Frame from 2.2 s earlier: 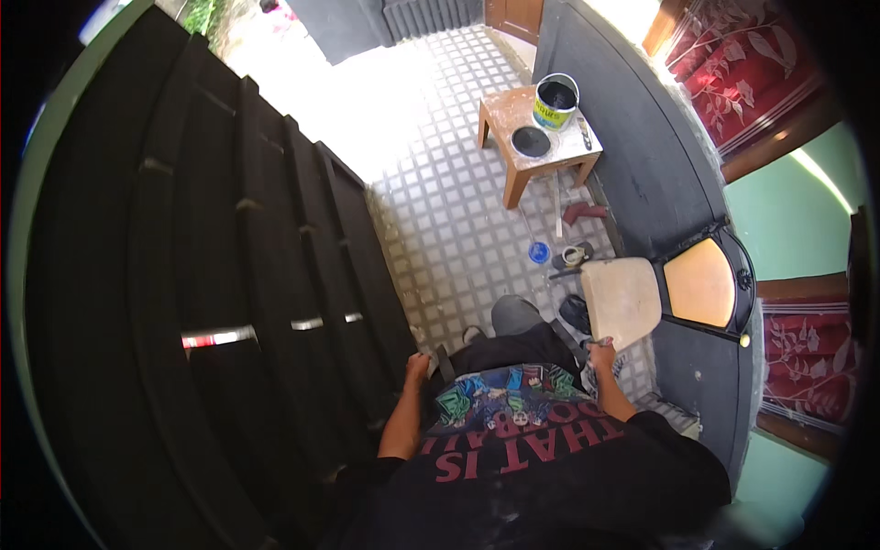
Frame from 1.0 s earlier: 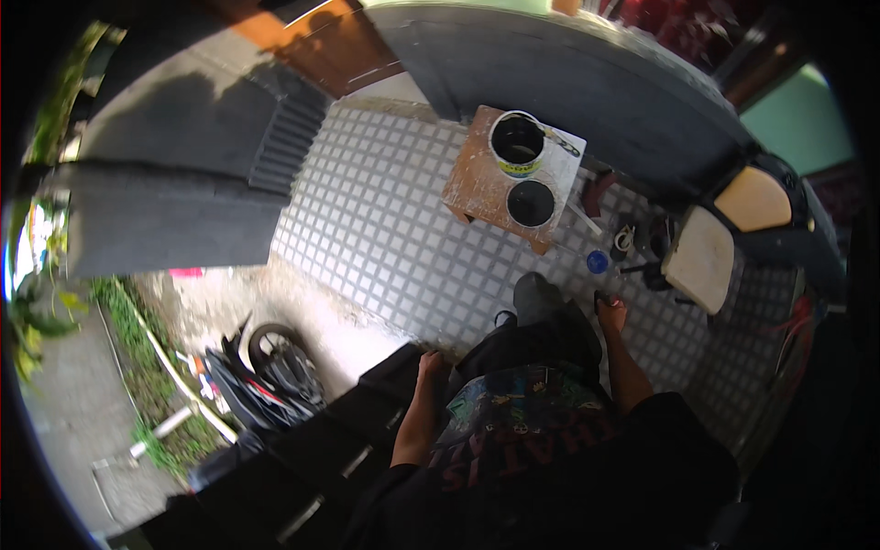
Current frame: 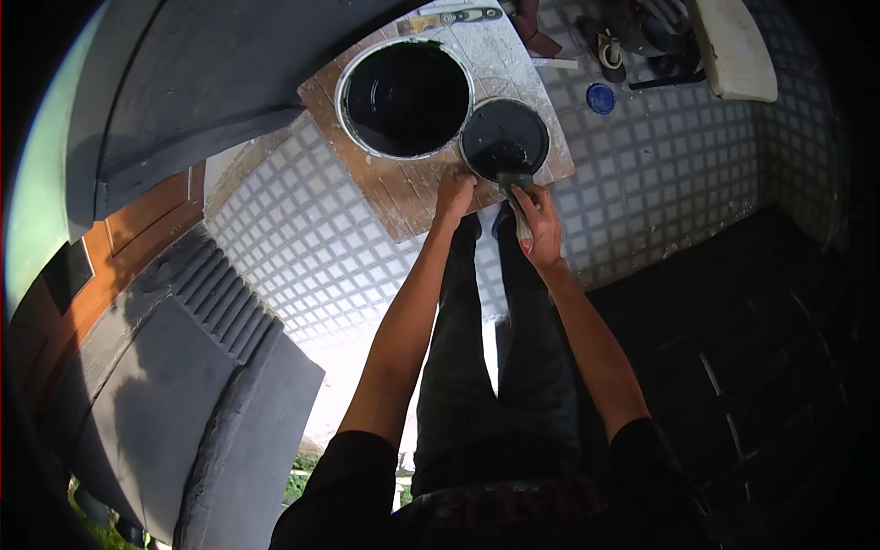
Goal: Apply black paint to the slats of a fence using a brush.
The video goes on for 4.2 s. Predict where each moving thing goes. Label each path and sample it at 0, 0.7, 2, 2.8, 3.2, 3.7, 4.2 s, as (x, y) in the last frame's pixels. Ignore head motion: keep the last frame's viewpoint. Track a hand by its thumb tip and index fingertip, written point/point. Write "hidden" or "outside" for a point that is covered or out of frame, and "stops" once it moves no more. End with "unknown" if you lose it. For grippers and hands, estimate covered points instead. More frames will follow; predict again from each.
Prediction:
paintbrush with red-tipped handle: (517, 201) (503, 201) (505, 199) (577, 229) (642, 310) (651, 349) (750, 353)
left hand: (466, 177)/(464, 170) (463, 185)/(465, 170) (463, 188)/(468, 176) (407, 205)/(407, 211) (460, 223)/(453, 227) (565, 159)/(557, 167) (724, 95)/(718, 97)
right hand: (519, 220)/(513, 186) (508, 224)/(497, 192) (503, 197)/(504, 194) (577, 211)/(561, 216) (650, 316)/(638, 318) (657, 361)/(651, 353) (750, 368)/(747, 355)

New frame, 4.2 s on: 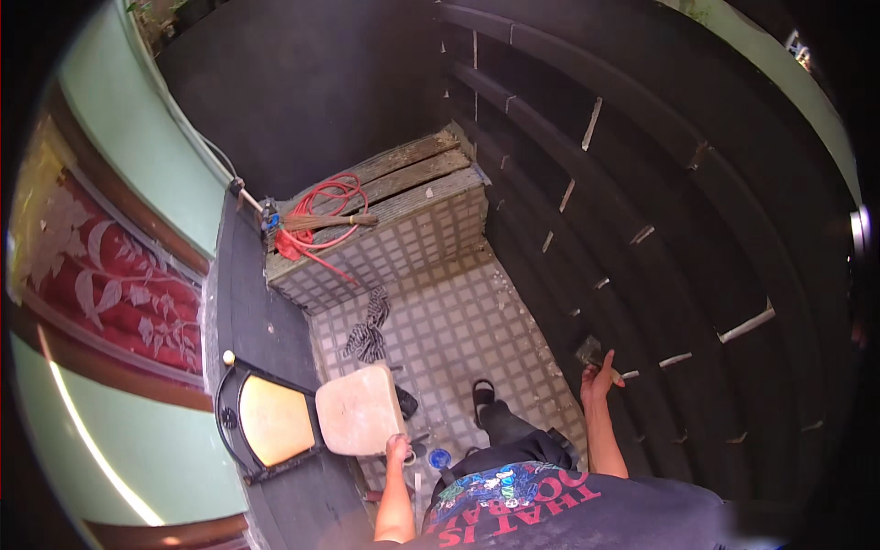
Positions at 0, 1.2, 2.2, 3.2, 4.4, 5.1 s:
paintbrush with red-tipped handle: (597, 360) (583, 148) (535, 87) (520, 82) (553, 99) (472, 49)
left hand: (403, 437)/(406, 436) (396, 236)/(398, 237) (486, 118)/(489, 116) (483, 124)/(487, 112) (482, 124)/(487, 113) (487, 128)/(496, 118)
right hand: (611, 351)/(600, 359) (585, 149)/(587, 152) (534, 85)/(545, 82) (517, 80)/(528, 76) (552, 95)/(561, 96) (469, 50)/(474, 44)

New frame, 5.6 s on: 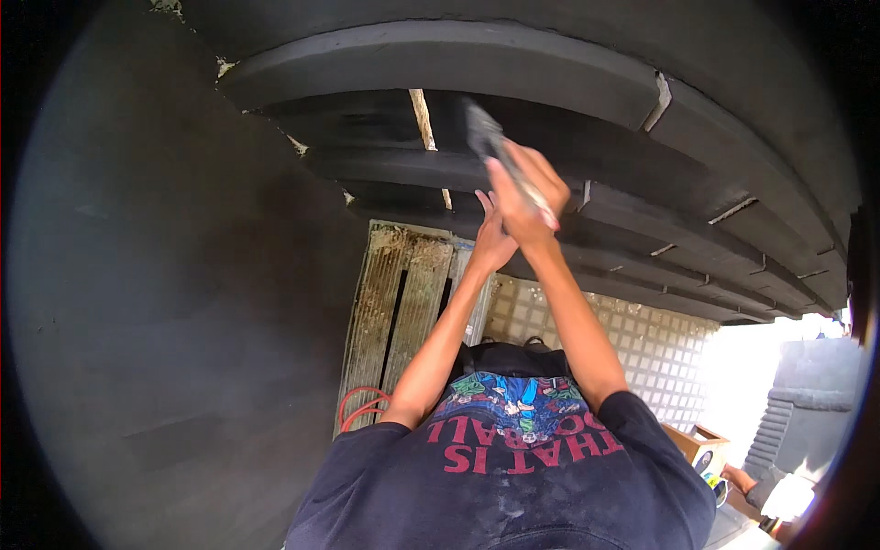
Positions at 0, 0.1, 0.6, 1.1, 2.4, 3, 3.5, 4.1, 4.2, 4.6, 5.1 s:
paintbrush with red-tipped handle: (503, 155) (470, 133) (635, 186) (555, 161) (680, 250) (518, 187) (680, 238) (490, 186) (521, 190) (681, 238) (511, 187)
left hand: (532, 232)/(510, 195) (538, 236)/(527, 203) (528, 235)/(495, 191) stops
right hand: (501, 158)/(510, 141) (476, 139)/(484, 122) (617, 183)/(625, 174) (544, 165)/(554, 153) (678, 245)/(686, 247) (516, 183)/(520, 179) (681, 227)/(679, 222) (485, 185)/(488, 180) (516, 188)/(518, 182) (680, 227)/(677, 223) (494, 195)/(496, 182)

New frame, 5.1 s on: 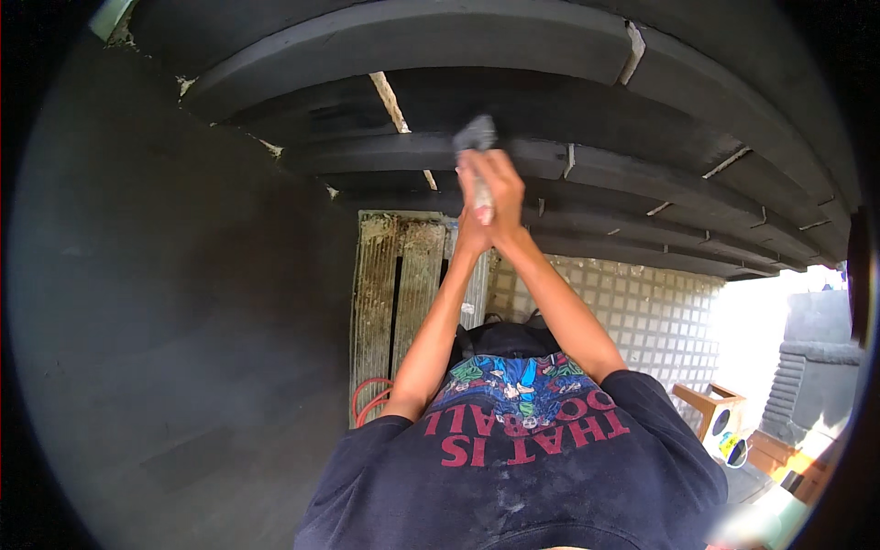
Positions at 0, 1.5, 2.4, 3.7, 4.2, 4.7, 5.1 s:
paintbrush with red-tipped handle: (480, 162) (652, 166) (743, 191) (721, 202) (718, 203) (690, 202) (721, 199)
left hand: (505, 209)/(467, 168) (491, 210)/(458, 168) (492, 198)/(442, 171) stops
right hand: (463, 173)/(463, 160) (645, 165)/(655, 157) (745, 185)/(750, 181) (717, 205)/(725, 203) (716, 209)/(721, 205) (690, 200)/(697, 196) (717, 203)/(724, 201)

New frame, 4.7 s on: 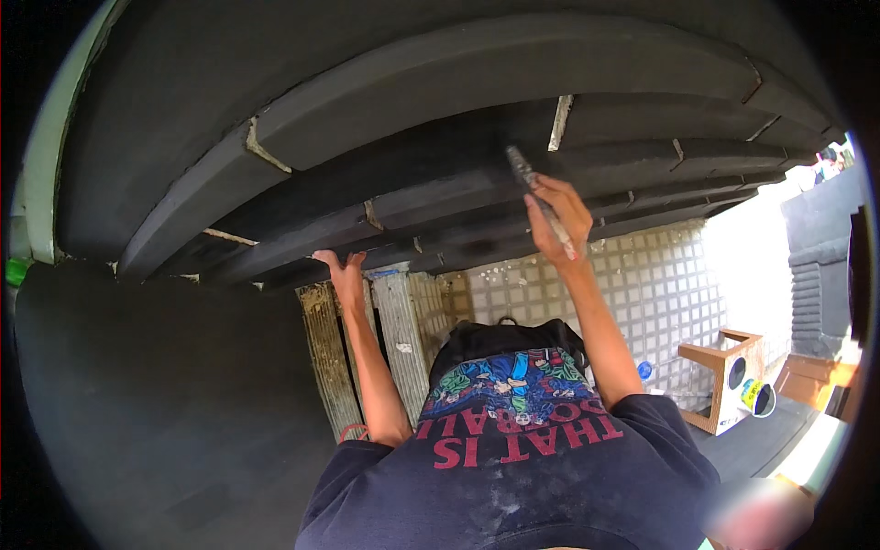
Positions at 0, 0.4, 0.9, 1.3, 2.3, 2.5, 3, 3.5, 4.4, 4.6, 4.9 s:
paintbrush with red-tipped handle: (538, 194) (589, 169) (594, 172) (594, 155) (594, 167) (538, 185) (606, 162) (575, 179) (555, 161) (614, 166) (513, 192)
right hand: (540, 191)/(545, 183) (585, 176)/(594, 170) (584, 176)/(593, 168) (585, 156)/(597, 146) (578, 174)/(588, 165) (531, 188)/(541, 175) (593, 166)/(606, 156) (564, 177)/(573, 168) (549, 168)/(558, 157) (602, 171)/(614, 161) (515, 194)/(525, 181)

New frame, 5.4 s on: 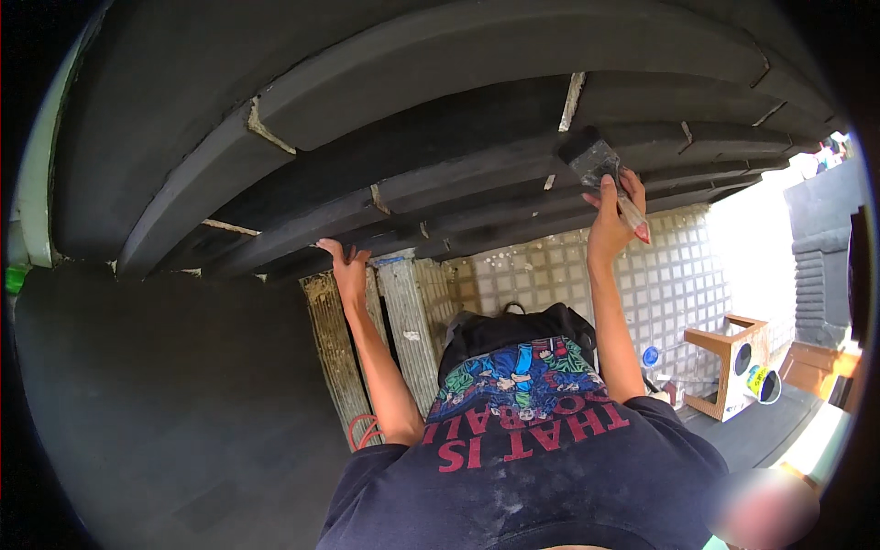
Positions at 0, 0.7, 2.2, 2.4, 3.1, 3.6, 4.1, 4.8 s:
paintbrush with red-tipped handle: (605, 176) (470, 190) (540, 178) (417, 218) (449, 183) (498, 179) (533, 177) (350, 229)
left hand: (365, 248)/(320, 235) (365, 249)/(322, 238) (366, 248)/(319, 234) (372, 250)/(324, 233) (377, 259)/(334, 232) (372, 265)/(337, 233) (368, 267)/(334, 235) (369, 259)/(333, 231)
right hand: (605, 176)/(614, 167) (457, 190)/(457, 183) (537, 182)/(535, 179) (422, 224)/(420, 219) (439, 202)/(435, 186) (488, 185)/(479, 168) (517, 188)/(536, 166) (353, 231)/(353, 211)

